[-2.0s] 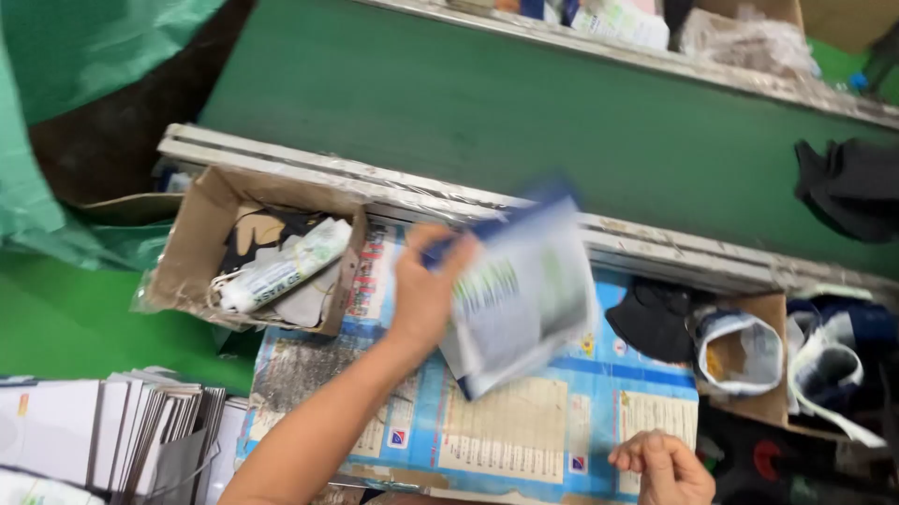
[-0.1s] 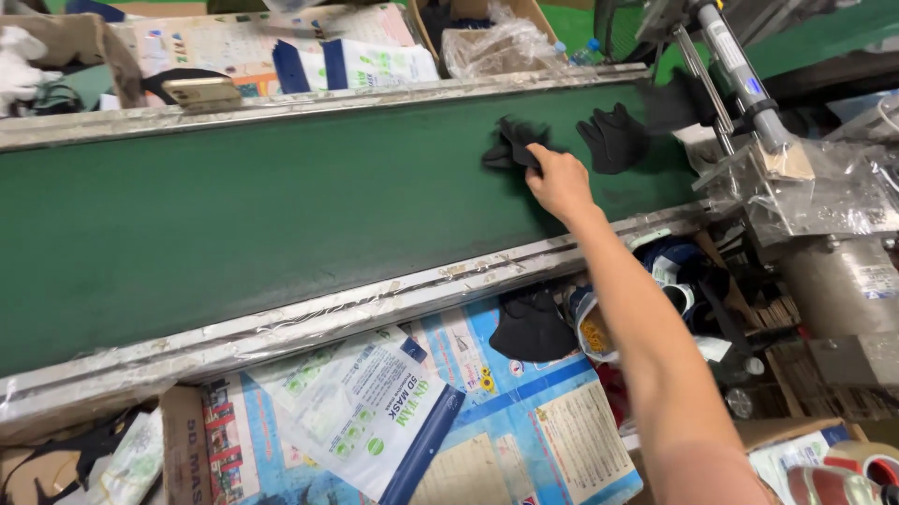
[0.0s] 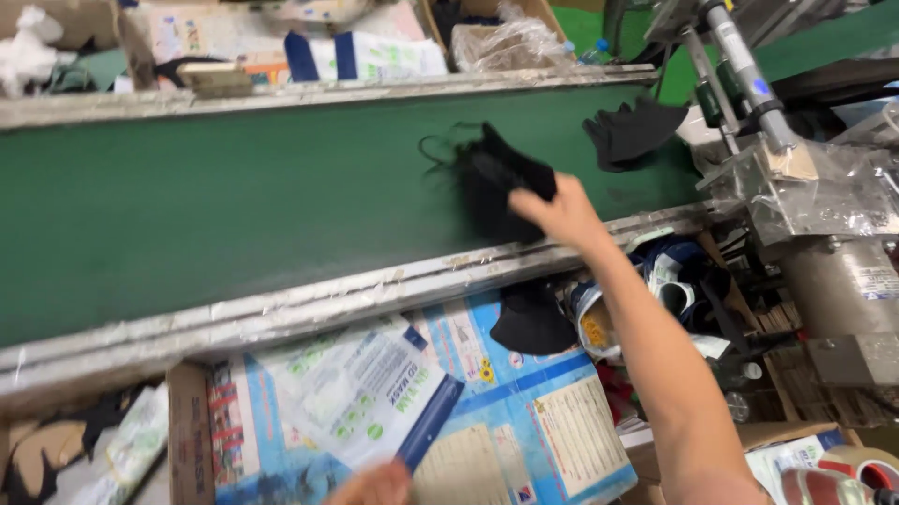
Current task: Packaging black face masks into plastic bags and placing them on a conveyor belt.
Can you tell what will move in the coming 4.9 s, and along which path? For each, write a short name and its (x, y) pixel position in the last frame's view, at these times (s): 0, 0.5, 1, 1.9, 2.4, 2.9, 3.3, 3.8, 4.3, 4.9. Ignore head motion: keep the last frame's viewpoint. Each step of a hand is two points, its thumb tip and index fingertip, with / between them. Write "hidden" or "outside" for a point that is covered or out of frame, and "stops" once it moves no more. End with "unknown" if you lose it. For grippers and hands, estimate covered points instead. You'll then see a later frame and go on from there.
stack of black masks: (503, 185) outside outside outside outside (494, 460) (475, 499) outside hidden hidden
white and blue mask bag: (377, 398) (377, 398) (377, 398) (377, 398) (377, 398) (360, 418) (360, 420) (384, 493) outside outside
left hand: (385, 479)/(371, 432) outside/(393, 494) outside outside outside (405, 478)/(404, 467) (403, 469)/(398, 469) outside outside/(487, 494) outside
right hand: (516, 204)/(514, 181) outside/(444, 441) outside/(453, 460) outside outside/(455, 494) (474, 470)/(467, 452) (459, 504)/(453, 467) outside outside outside

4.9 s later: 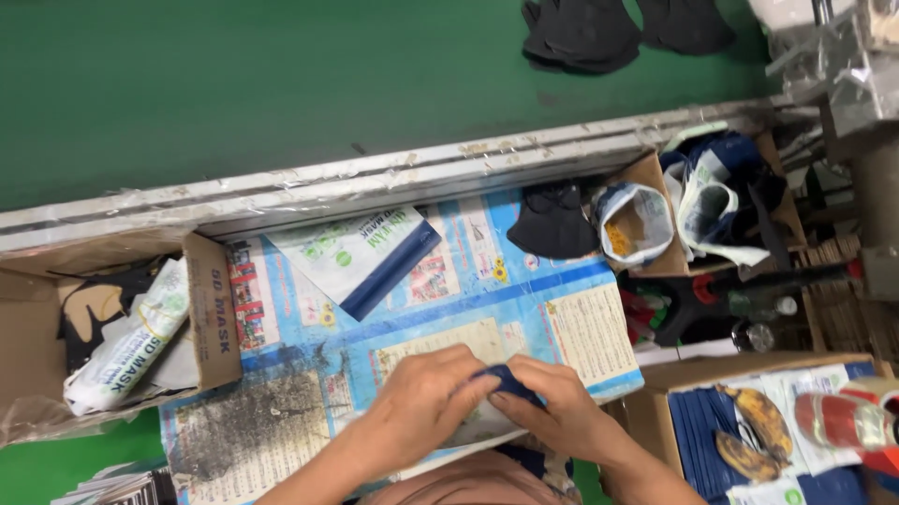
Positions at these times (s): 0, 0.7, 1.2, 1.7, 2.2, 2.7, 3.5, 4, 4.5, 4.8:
white and blue mask bag: (485, 410) (475, 386) (168, 122) hidden hidden hidden hidden hidden hidden hidden
stack of black masks: (579, 35) (579, 35) (579, 35) outside (431, 267) (410, 345) (426, 354) (444, 340) (478, 283) (463, 271)
white and blue mask bag: (361, 260) (361, 260) (361, 260) (361, 260) (361, 260) (361, 260) (361, 260) (361, 260) (369, 239) (370, 247)
left hand: (493, 385)/(488, 381) (465, 349)/(453, 344) (159, 213)/(174, 205) (303, 335)/(301, 335) (422, 304)/(408, 276) (401, 353)/(395, 329) (425, 390)/(428, 352) (394, 335)/(401, 313) (398, 280)/(395, 273) (415, 297)/(411, 293)
right hand: (497, 392)/(497, 386) (519, 396)/(524, 396) (507, 210)/(512, 194) (564, 39)/outside (462, 309)/(444, 257) (438, 354)/(445, 283) (446, 379)/(444, 336) (447, 352)/(442, 327) (460, 299)/(456, 288) (447, 293)/(445, 277)

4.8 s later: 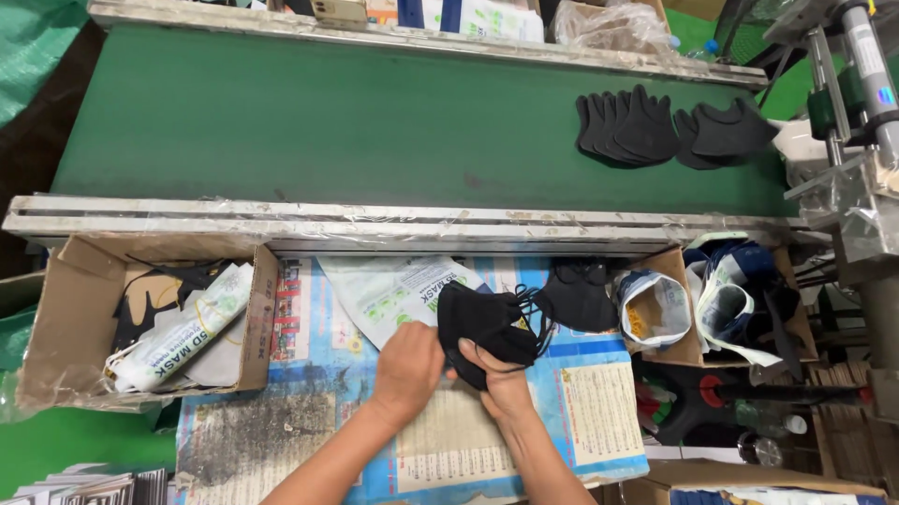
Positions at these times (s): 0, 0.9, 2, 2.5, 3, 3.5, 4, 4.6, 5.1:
white and blue mask bag: (400, 299) (442, 389) (504, 443) (506, 462) (478, 445) (511, 417) (451, 125) (288, 69) (288, 69)
stack of black masks: (627, 128) (627, 128) (627, 128) (627, 128) (627, 128) (627, 128) (627, 128) (627, 128) (506, 117)
steel cup: hidden hidden (272, 216) (272, 216) (272, 216) (272, 216) (272, 216) (272, 182) (274, 209)
left hand: (436, 350)/(433, 345) (492, 439)/(491, 418) (498, 444)/(487, 440) (504, 460)/(486, 454) (466, 407)/(458, 404) (505, 396)/(488, 389) (337, 251)/(229, 209) (342, 224)/(281, 180) (362, 284)/(294, 213)
right hand: (464, 351)/(463, 336) (489, 428)/(485, 382) (506, 448)/(512, 443) (495, 460)/(500, 459) (525, 454)/(525, 444) (633, 425)/(630, 425) (529, 175)/(512, 187) (450, 202)/(472, 157) (526, 147)/(514, 110)

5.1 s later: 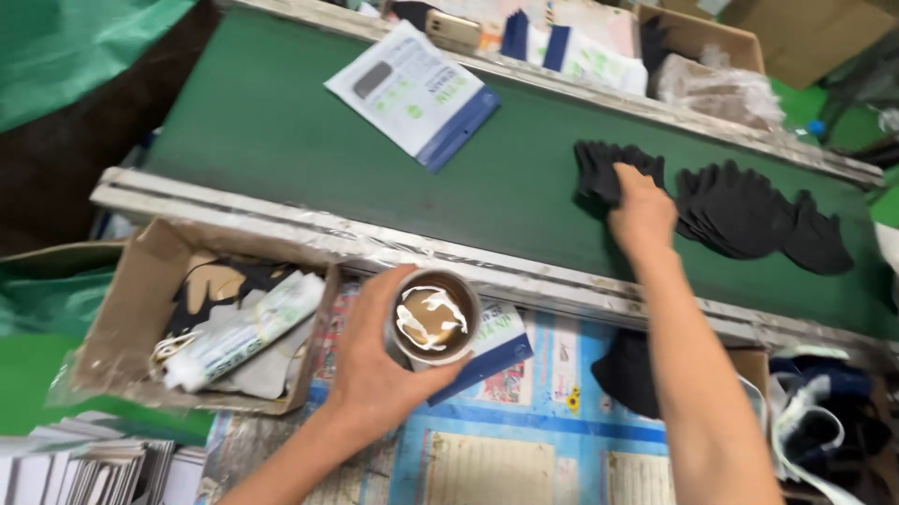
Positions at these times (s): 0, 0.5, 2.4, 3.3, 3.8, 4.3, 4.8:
stack of black masks: (615, 175) (594, 392) (594, 402) (599, 405) (607, 406) (602, 408) (598, 412)
steel cup: (434, 318) (492, 441) hidden (294, 310) (252, 261) (262, 244) (282, 254)
left hand: (457, 350)/(404, 268) (494, 444)/(454, 338) outside (351, 324)/(274, 262) (302, 271)/(224, 229) (313, 264)/(235, 218) (326, 271)/(242, 228)
right hand: (626, 204)/(620, 166) (597, 409)/(602, 370) (594, 421)/(595, 380) (600, 423)/(601, 380) (608, 427)/(605, 387) (606, 430)/(603, 388) (603, 433)/(605, 395)

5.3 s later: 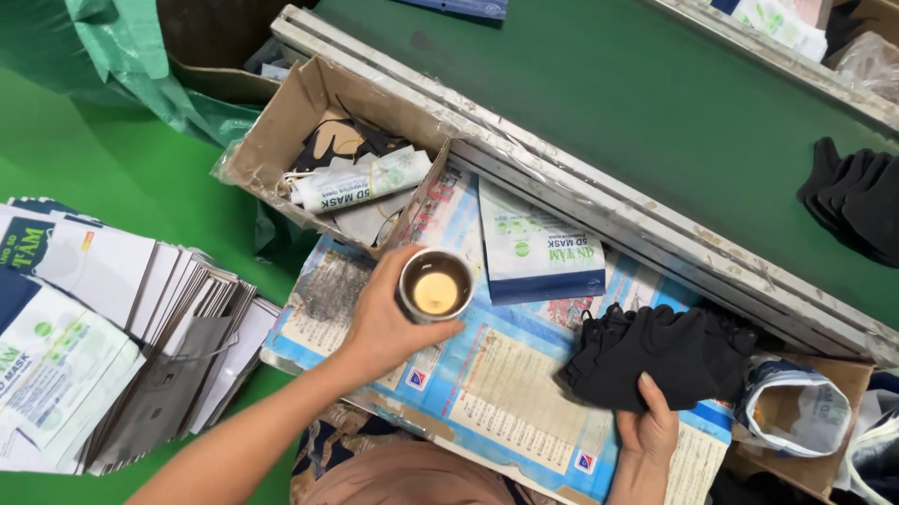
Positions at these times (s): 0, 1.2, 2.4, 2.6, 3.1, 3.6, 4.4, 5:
stack of black masks: (646, 359) (556, 375) (577, 454) (611, 396) (622, 366) (604, 356) (591, 402) hidden
steel cup: (435, 286) (403, 301) stops
white and blue mask bag: (541, 245) (541, 245) (541, 245) (541, 245) (524, 250) (532, 274) (568, 302) (572, 381)
left hand: (458, 329)/(423, 249) (552, 391)/(555, 358) (537, 420)/(594, 418) (554, 333)/(576, 318) (544, 301)/(543, 297) (566, 334)/(569, 323) (583, 339)/(578, 339) (616, 454)/(617, 437)
right hand: (641, 379)/(658, 345) (602, 427)/(639, 365) (579, 420)/(578, 378) (578, 408)/(593, 365) (592, 368)/(588, 358) (580, 361)/(584, 348) (569, 396)/(577, 379) (598, 435)/(603, 401)

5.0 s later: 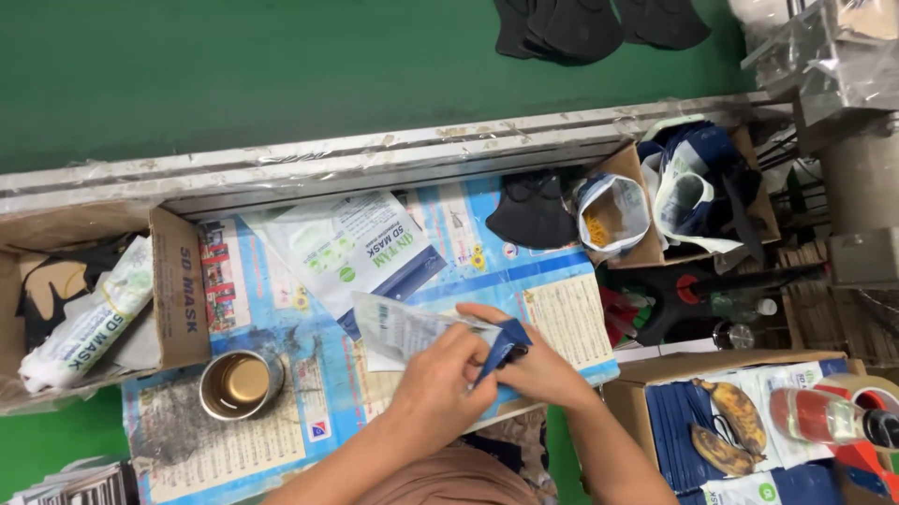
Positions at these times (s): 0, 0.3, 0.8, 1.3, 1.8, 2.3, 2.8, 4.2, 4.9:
steel cup: (239, 384) (239, 384) (239, 384) (239, 384) (239, 384) (239, 384) (249, 373) (221, 283) (221, 283)
white and blue mask bag: (428, 337) (452, 366) (473, 379) (478, 375) (504, 380) (73, 97) outside stops
stack of black masks: (559, 28) (559, 28) (559, 28) (559, 28) (559, 28) (559, 28) (559, 28) (559, 28) (426, 293)
left hand: (490, 375)/(482, 362) (507, 383)/(486, 313) (498, 363)/(498, 350) (497, 353)/(484, 348) (496, 350)/(482, 330) (25, 82)/(27, 92) (256, 421)/(239, 329) (394, 355)/(394, 320) (427, 314)/(410, 293)
right hand: (482, 359)/(470, 328) (487, 377)/(469, 357) (522, 355)/(519, 343) (538, 358)/(539, 356) (583, 361)/(577, 341) (498, 337)/(491, 330) (448, 357)/(444, 352) (421, 55)/outside (465, 321)/(464, 256)

